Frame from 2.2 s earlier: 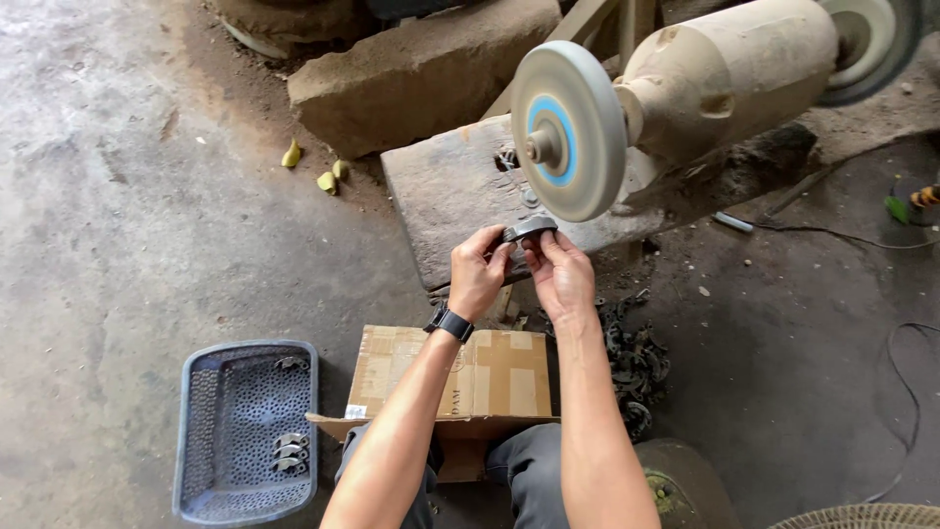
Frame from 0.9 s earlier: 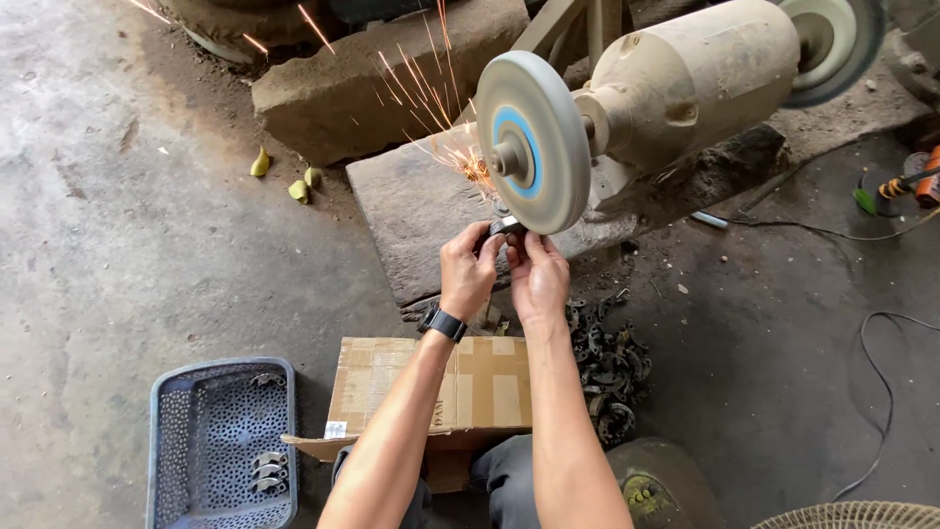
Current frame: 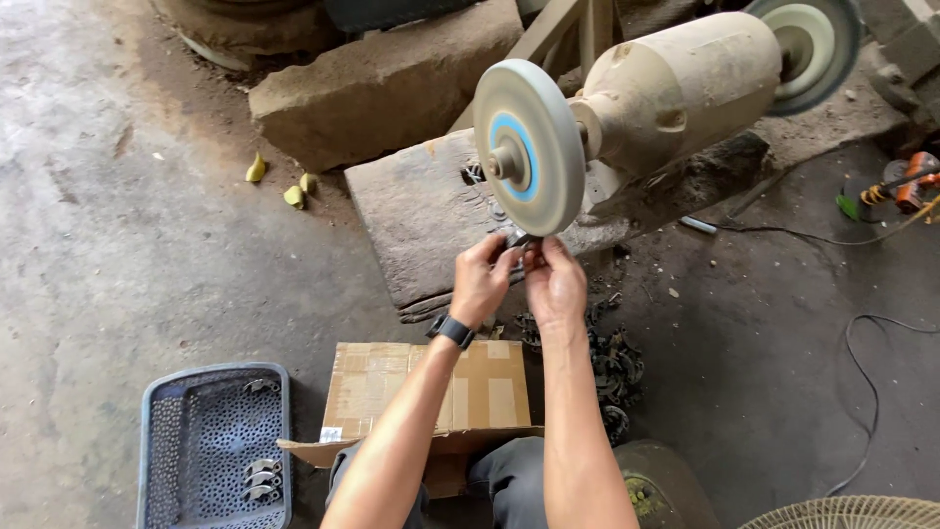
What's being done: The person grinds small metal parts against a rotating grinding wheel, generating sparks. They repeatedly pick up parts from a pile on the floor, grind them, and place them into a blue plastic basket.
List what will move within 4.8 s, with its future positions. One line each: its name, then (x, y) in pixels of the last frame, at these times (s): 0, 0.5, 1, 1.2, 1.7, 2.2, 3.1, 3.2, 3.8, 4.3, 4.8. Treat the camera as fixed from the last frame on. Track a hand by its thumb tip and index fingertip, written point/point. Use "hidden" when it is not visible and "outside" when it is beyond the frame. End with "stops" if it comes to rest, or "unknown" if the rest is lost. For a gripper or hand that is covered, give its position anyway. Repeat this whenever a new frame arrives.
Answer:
curved metal part: (520, 241) (535, 242) (539, 241) (542, 239) (519, 231) (533, 235) (528, 235) (534, 242) (536, 239) (514, 227) (524, 225)
left hand: (515, 249)/(509, 238) (537, 242)/(533, 236) (543, 241)/(543, 237) (543, 244)/(544, 239) (505, 248)/(501, 234) (530, 246)/(532, 238) (522, 250)/(518, 238) (531, 253)/(531, 252) (532, 246)/(524, 255) (493, 244)/(490, 226) (515, 237)/(510, 224)
right hand: (549, 238)/(543, 232) (568, 229)/(562, 221) (578, 228)/(569, 221) (577, 225)/(570, 218) (540, 235)/(532, 227) (563, 226)/(556, 220) (555, 231)/(550, 223) (561, 229)/(557, 217) (565, 226)/(562, 215) (532, 233)/(526, 227) (547, 233)/(538, 227)

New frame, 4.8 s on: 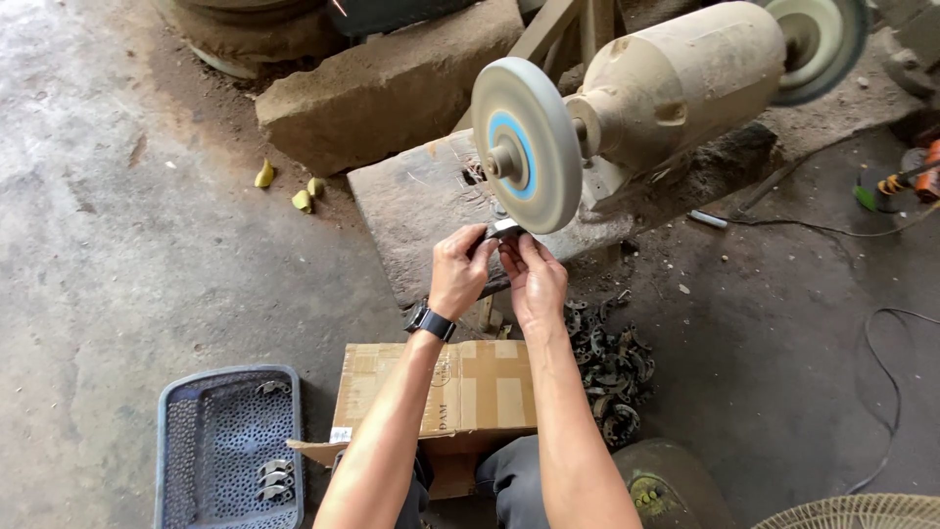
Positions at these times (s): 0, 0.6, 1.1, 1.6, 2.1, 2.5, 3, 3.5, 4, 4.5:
curved metal part: (502, 229) (485, 232) (482, 228) (482, 226) (488, 229) (485, 228) (471, 237) (485, 238) (482, 230) (472, 229)
left hand: (493, 241)/(487, 229) (463, 250)/(460, 231) (472, 244)/(468, 229) (466, 249)/(463, 235) (472, 252)/(470, 240) (470, 249)/(467, 233) (449, 256)/(446, 236) (463, 260)/(464, 242) (469, 250)/(466, 235) (453, 250)/(449, 232)
right hand: (526, 236)/(517, 230) (503, 237)/(493, 232) (506, 234)/(497, 227) (502, 229)/(494, 224) (506, 236)/(499, 230) (502, 235)/(494, 230) (489, 245)/(480, 238) (501, 245)/(492, 239) (504, 235)/(498, 230) (491, 236)/(480, 230)

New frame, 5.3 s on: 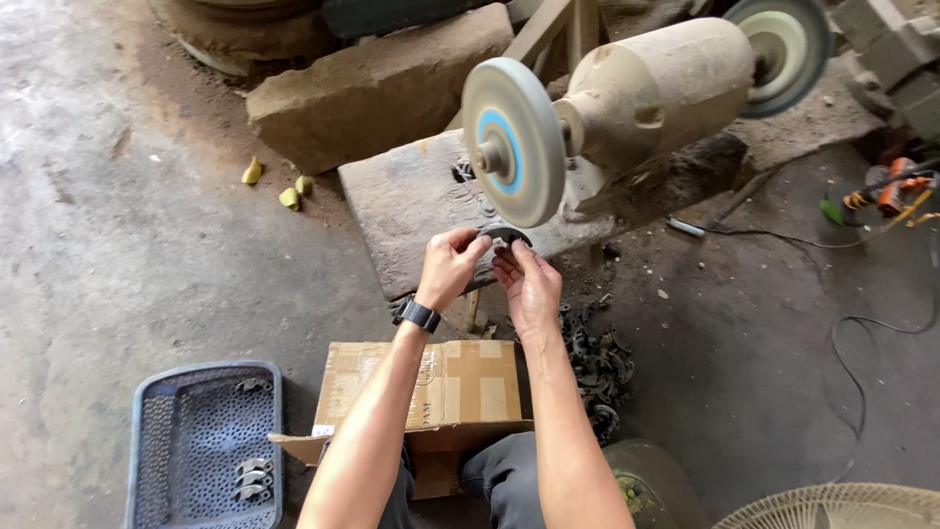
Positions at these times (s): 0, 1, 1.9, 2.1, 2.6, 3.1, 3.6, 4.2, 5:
curved metal part: (505, 235) (515, 229) (490, 232) (499, 233) (507, 227) (489, 224) (439, 297) (436, 379) (388, 376)
left hand: (488, 240)/(484, 237) (498, 234)/(496, 232) (482, 256)/(486, 255) (473, 245)/(474, 222) (487, 234)/(492, 214) (468, 238)/(465, 221) (427, 341)/(428, 312) (433, 424)/(434, 386) (389, 419)/(389, 384)
right hand: (519, 244)/(509, 242) (531, 236)/(524, 234) (506, 230)/(500, 227) (518, 238)/(511, 229) (528, 235)/(519, 228) (508, 231)/(501, 222) (459, 277)/(444, 278) (453, 358)/(440, 350) (402, 357)/(390, 351)

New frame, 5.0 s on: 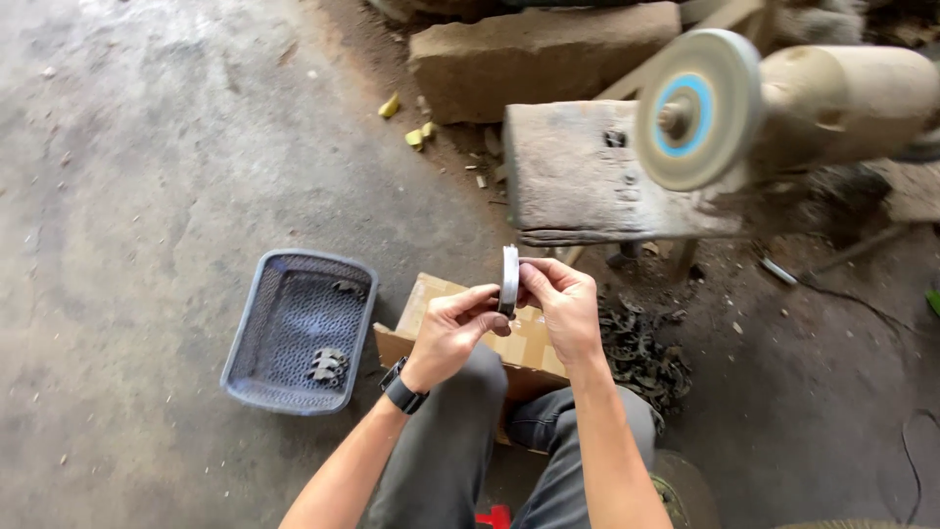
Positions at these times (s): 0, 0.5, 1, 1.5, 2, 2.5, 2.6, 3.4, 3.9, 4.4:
curved metal part: (510, 279) (318, 272) (346, 301) (328, 304) (309, 308) stops
curved metal part: hidden hidden hidden hidden hidden (621, 394) (623, 390) (648, 276) (613, 226) (599, 208)
left hand: (496, 319)/(504, 289) (333, 286)/(325, 282) (360, 306)/(353, 305) (368, 250)/(365, 245) (611, 326)/(614, 304) (629, 332)/(626, 310) (628, 331)/(624, 309) (631, 294)/(624, 262) (595, 227)/(597, 213) (593, 206)/(592, 198)
right hand: (527, 267)/(514, 261) (378, 259)/(378, 256) (406, 260)/(411, 253) (439, 260)/(445, 257) (619, 312)/(610, 320) (613, 391)/(617, 389) (615, 382)/(622, 380) (660, 285)/(665, 272) (623, 236)/(619, 229) (615, 224)/(611, 214)

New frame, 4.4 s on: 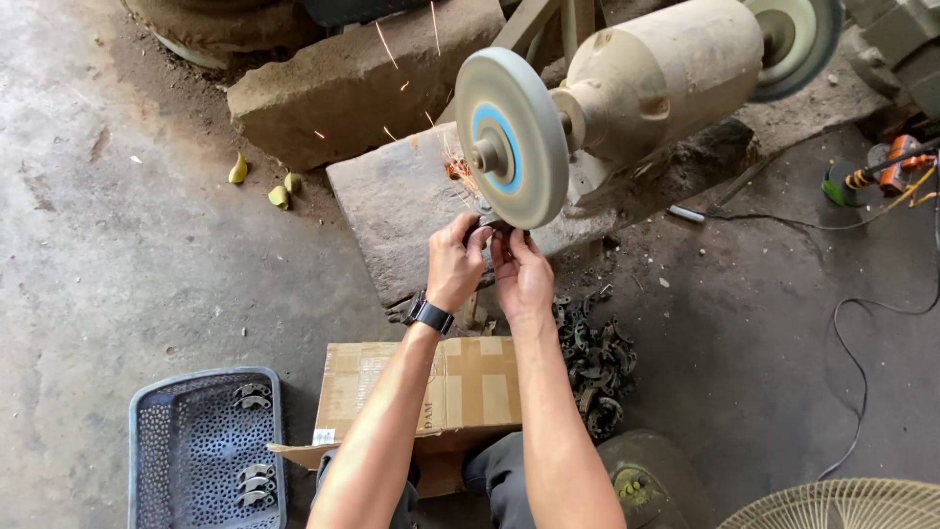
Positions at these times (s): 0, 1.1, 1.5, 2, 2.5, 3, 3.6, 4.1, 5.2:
curved metal part: (495, 223) (495, 226) (500, 229) (501, 224) (501, 228) (495, 227) (497, 232) (472, 231) (496, 230)
left hand: (485, 228)/(482, 219) (491, 232)/(488, 221) (493, 230)/(491, 220) (491, 233)/(489, 222) (493, 236)/(491, 224) (489, 235)/(486, 225) (487, 243)/(485, 233) (449, 249)/(446, 235) (481, 249)/(478, 237)
right hand: (519, 230)/(513, 220) (528, 227)/(521, 216) (530, 225)/(525, 216) (528, 229)/(521, 218) (530, 235)/(521, 224) (526, 227)/(519, 216) (520, 231)/(514, 223) (487, 235)/(477, 228) (515, 230)/(508, 222)

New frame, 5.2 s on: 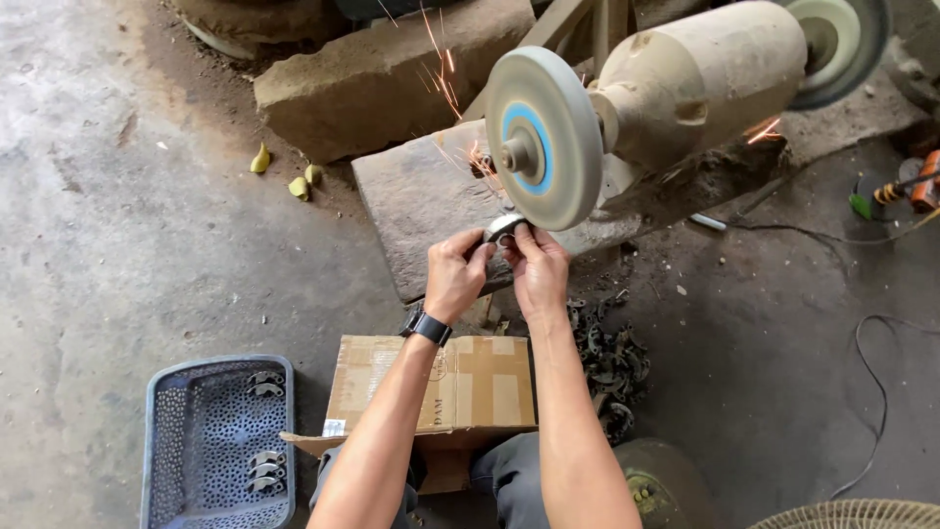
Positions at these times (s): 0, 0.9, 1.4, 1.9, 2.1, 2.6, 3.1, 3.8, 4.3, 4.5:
curved metal part: (505, 226) (507, 232) (486, 234) (483, 224) (484, 222) (486, 223) (493, 227) (496, 227) (482, 224) (470, 222)
left hand: (490, 246)/(487, 233) (501, 248)/(498, 235) (472, 253)/(470, 242) (467, 243)/(464, 234) (469, 245)/(466, 232) (469, 245)/(466, 231) (478, 248)/(476, 234) (483, 241)/(480, 226) (466, 238)/(464, 222) (445, 239)/(444, 223)
right hand: (523, 226)/(516, 219) (530, 228)/(524, 219) (507, 235)/(500, 229) (506, 224)/(499, 219) (504, 226)/(497, 222) (506, 226)/(499, 220) (517, 231)/(509, 224) (525, 230)/(519, 226) (508, 231)/(502, 225) (486, 230)/(479, 225)

